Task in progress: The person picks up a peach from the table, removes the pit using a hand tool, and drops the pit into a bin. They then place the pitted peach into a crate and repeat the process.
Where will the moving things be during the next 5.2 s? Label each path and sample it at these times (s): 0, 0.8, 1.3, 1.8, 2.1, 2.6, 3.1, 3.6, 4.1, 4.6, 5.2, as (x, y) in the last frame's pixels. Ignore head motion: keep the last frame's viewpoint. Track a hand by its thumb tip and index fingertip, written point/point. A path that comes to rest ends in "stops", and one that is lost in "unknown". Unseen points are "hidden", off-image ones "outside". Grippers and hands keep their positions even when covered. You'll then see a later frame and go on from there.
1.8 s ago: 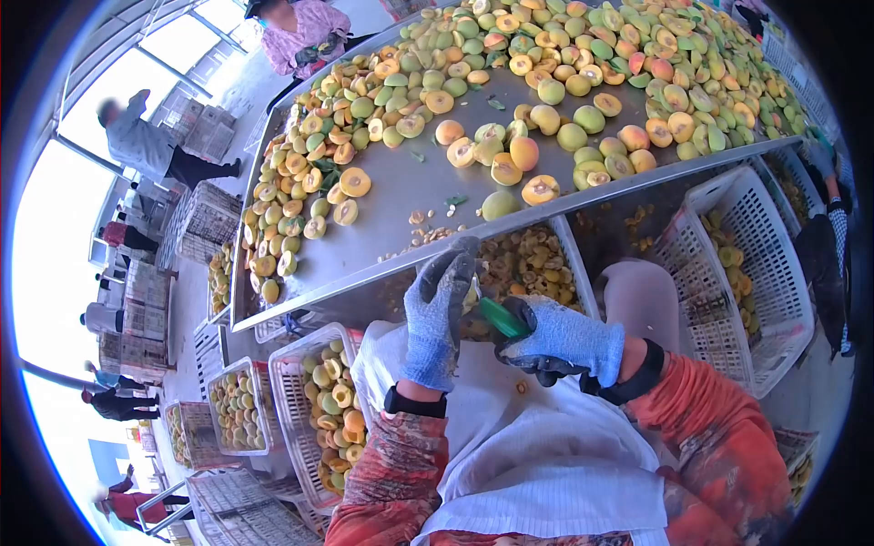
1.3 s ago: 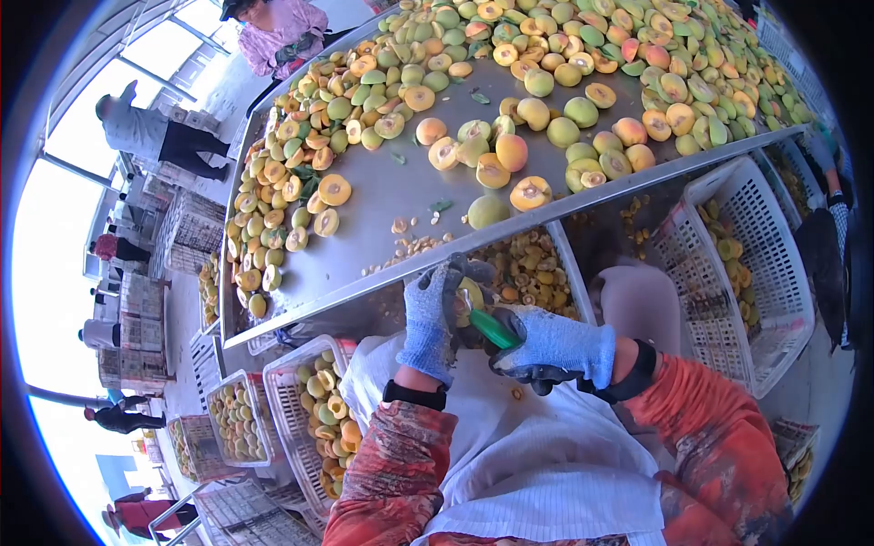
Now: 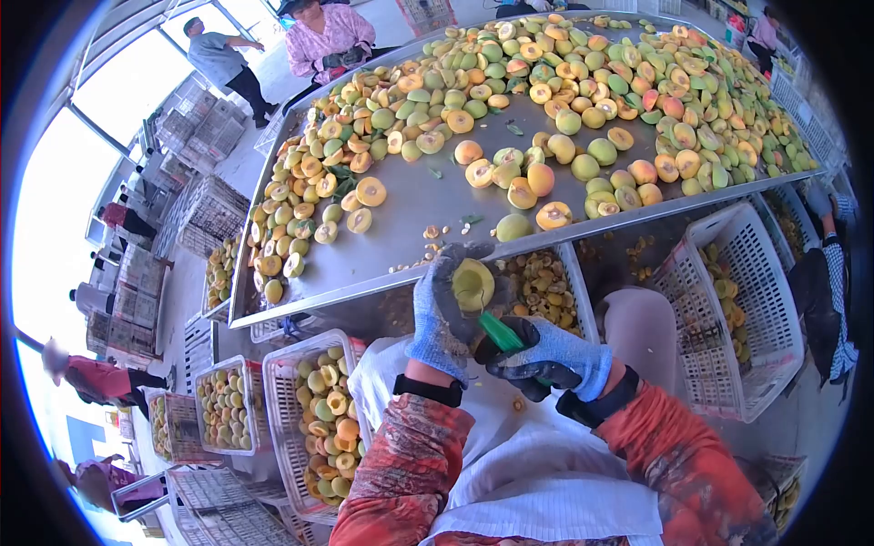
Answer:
green-handled pitting tool: (498, 332) (559, 309) (560, 301) (502, 306) (488, 329) (511, 337) (540, 281) (502, 301) (499, 316) (538, 320) (607, 288)
yellow-green peach half: (512, 228) (522, 222) (486, 210) (465, 285) (463, 311) (494, 297) (486, 264) (495, 258) (484, 265) (301, 398) hidden
left hand: (441, 257)/(459, 251) (521, 229)/(498, 216) (489, 216)/(482, 199) (447, 263)/(467, 253) (441, 285)/(451, 276) (473, 279)/(471, 268) (456, 234)/(483, 240) (470, 230)/(489, 224) (461, 236)/(477, 230) (315, 387)/(312, 382) (568, 219)/(550, 196)
right hand: (497, 366)/(488, 351) (555, 327)/(561, 326) (556, 323)/(561, 314) (518, 331)/(523, 293) (517, 350)/(507, 312) (509, 366)/(501, 336) (536, 307)/(529, 296) (503, 338)/(498, 313) (505, 337)/(506, 308) (534, 347)/(540, 339) (598, 305)/(591, 303)

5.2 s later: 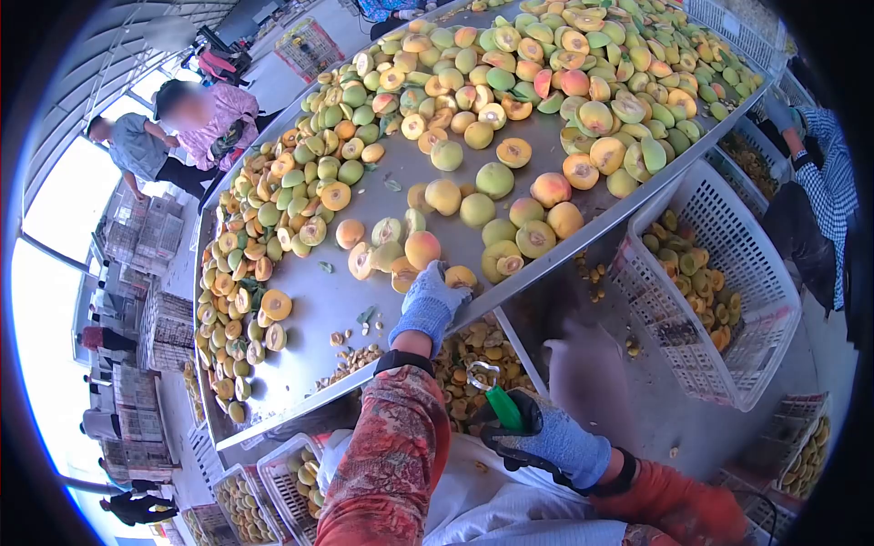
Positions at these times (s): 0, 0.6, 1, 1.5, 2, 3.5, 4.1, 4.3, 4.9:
green-handled pitting tool: (501, 404) (452, 480) (400, 503) (385, 491) (392, 509) (371, 468) (421, 445) (434, 445) (541, 377)
orange peach half: (460, 280) (300, 452) (331, 477) (355, 495) (362, 490) (360, 405) hidden hidden hidden
left hand: (464, 292)/(439, 266) (302, 463)/(294, 429) (303, 476)/(320, 448) (320, 480)/(346, 465) (340, 472)/(351, 453) (330, 383)/(357, 371) (277, 486)/(273, 478) (269, 481)/(260, 472) (432, 278)/(429, 241)
right hand: (484, 439)/(488, 420) (447, 511)/(449, 487) (412, 522)/(405, 500) (422, 501)/(390, 479) (397, 539)/(403, 513) (384, 504)/(366, 474) (424, 467)/(433, 444) (435, 469)/(444, 445) (525, 413)/(527, 382)

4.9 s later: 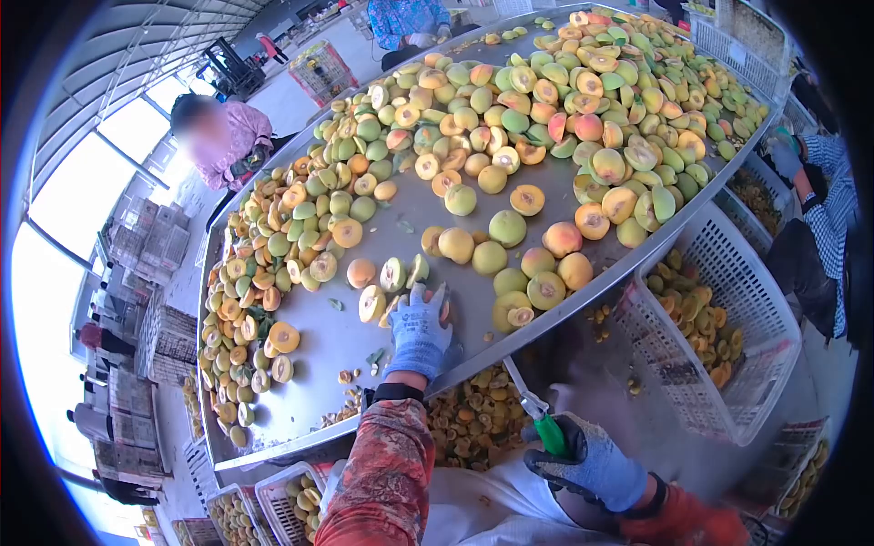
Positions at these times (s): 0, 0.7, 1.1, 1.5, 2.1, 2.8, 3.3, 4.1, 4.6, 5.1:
green-handled pitting tool: (548, 430) (417, 505) (412, 518) (445, 506) (428, 512) outside (418, 528) (438, 463) (510, 449) (458, 467)
red-blushed peach half: (434, 306) (381, 513) (358, 520) (395, 499) (400, 491) (385, 518) (393, 492) (279, 512) hidden hidden
yellow-orange peach half: (444, 358) (444, 358) (444, 358) (444, 358) (444, 358) (444, 358) (444, 358) (444, 358) (450, 347) (370, 430)
left hand: (443, 325)/(442, 288) (347, 491)/(384, 479) (331, 516)/(344, 479) (368, 483)/(406, 470) (364, 481)/(383, 464) (365, 510)/(364, 486) (360, 474)/(383, 456) (287, 511)/(275, 499) (440, 350)/(423, 323) (364, 419)/(371, 396)
right hand: (531, 463)/(534, 434) (444, 517)/(426, 490) (408, 545)/(403, 516) (450, 522)/(449, 497) (451, 525)/(439, 499) outside outside/(408, 526) (444, 482)/(457, 464) (493, 477)/(502, 457) (450, 494)/(462, 473)

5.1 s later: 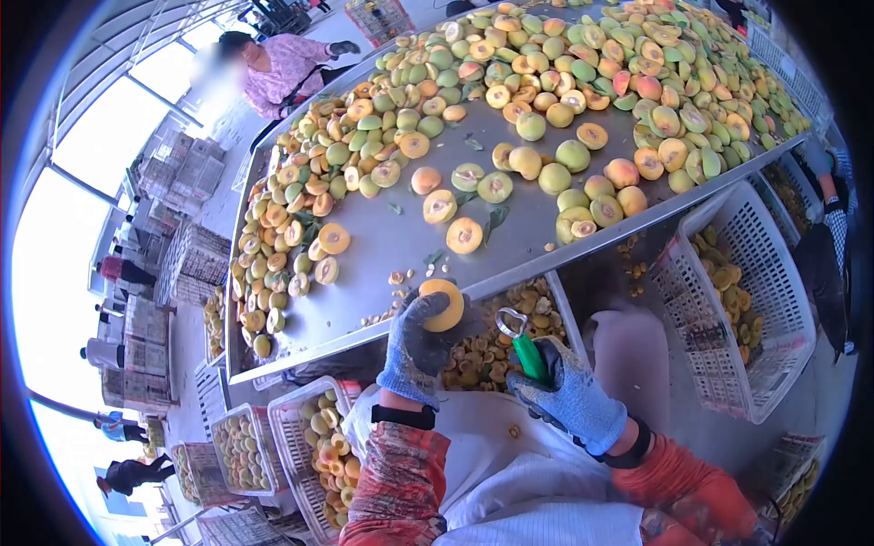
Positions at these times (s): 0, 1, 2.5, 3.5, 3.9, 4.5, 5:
green-handled pitting tool: (526, 352) (462, 413) (502, 359) (527, 355) (473, 393) (481, 415) (489, 404)
yellow-orange peach half: (440, 304) (430, 406) (359, 393) hidden hidden hidden hidden
yellow peach half: (464, 236) (464, 236) (464, 236) (427, 284) (434, 383) (448, 410) (457, 402)
left hand: (434, 294)/(440, 277) (401, 377)/(433, 367) (343, 371)/(358, 366) (427, 274)/(439, 264) (406, 365)/(427, 345) (426, 395)/(440, 363) (439, 377)/(467, 357)
right hand: (515, 383)/(528, 362) (488, 432)/(478, 397) (505, 383)/(510, 358) (520, 381)/(533, 357) (491, 414)/(494, 380) (494, 438)/(493, 404) (514, 422)/(505, 385)

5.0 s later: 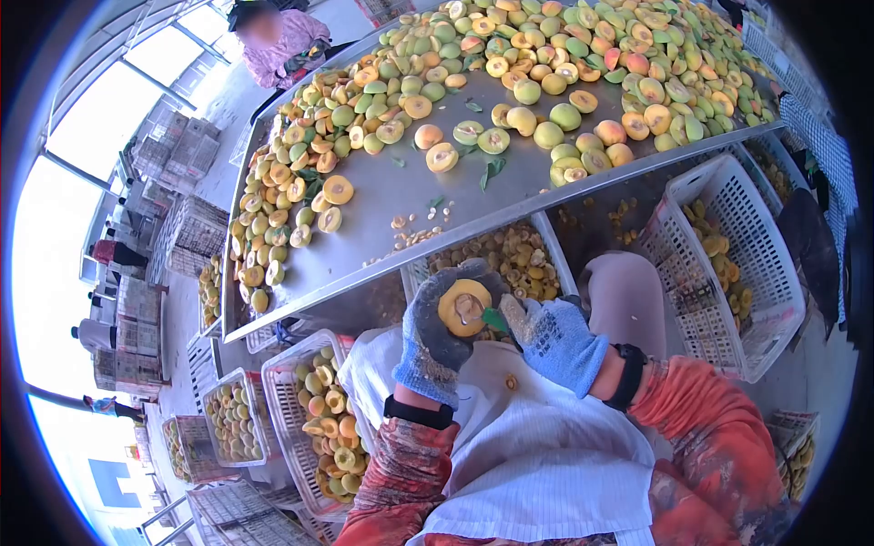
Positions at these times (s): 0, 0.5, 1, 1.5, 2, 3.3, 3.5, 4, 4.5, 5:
green-handled pitting tool: (493, 319) (489, 329) (491, 330) (497, 329) (506, 304) (495, 324) (498, 314) (477, 301) (510, 279) (534, 264)
yellow peach half: (464, 307) (470, 293) (468, 303) (482, 302) (472, 292) (477, 288) (473, 284) (452, 269) hidden hidden
left hand: (448, 279)/(473, 264) (461, 274)/(468, 251) (445, 279)/(453, 265) (467, 282)/(471, 262) (451, 265)/(477, 248) (457, 262)/(471, 253) (457, 249)/(487, 247) (430, 243)/(461, 242) (299, 371)/(299, 369) (428, 154)/(414, 130)
right hand: (518, 338)/(508, 299) (501, 355)/(497, 314) (493, 362)/(492, 331) (507, 353)/(505, 320) (521, 328)/(516, 288) (493, 364)/(477, 338) (502, 348)/(475, 330) (481, 327)/(454, 315) (500, 307)/(495, 297) (524, 280)/(519, 281)

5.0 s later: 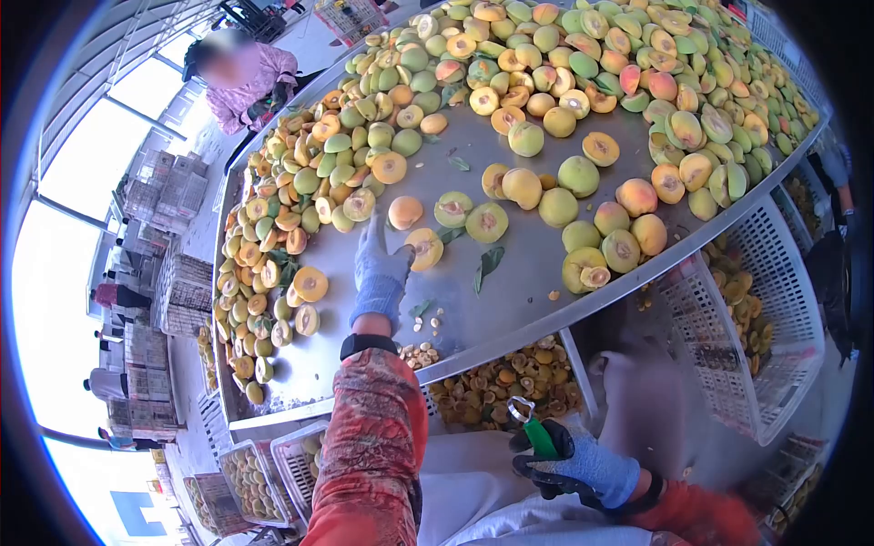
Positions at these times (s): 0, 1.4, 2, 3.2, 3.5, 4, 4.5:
green-handled pitting tool: (537, 434) (467, 510) (470, 528) (448, 528) (472, 498) (453, 498) (461, 509)
pale orange peach half: (423, 248) (426, 533) (435, 524) (425, 492) (407, 468) (430, 474) (421, 467)
left hand: (404, 252)/(382, 220) (409, 506)/(407, 489) (408, 497)/(408, 467) (398, 456)/(425, 445) (377, 440)/(406, 418) (400, 440)/(419, 425) (384, 433)/(414, 413)
right hand: (522, 467)/(518, 447) (482, 524)/(476, 500) outside/(472, 529) outside/(442, 530) (461, 529)/(458, 502) (457, 514)/(461, 493) (458, 536)/(454, 514)

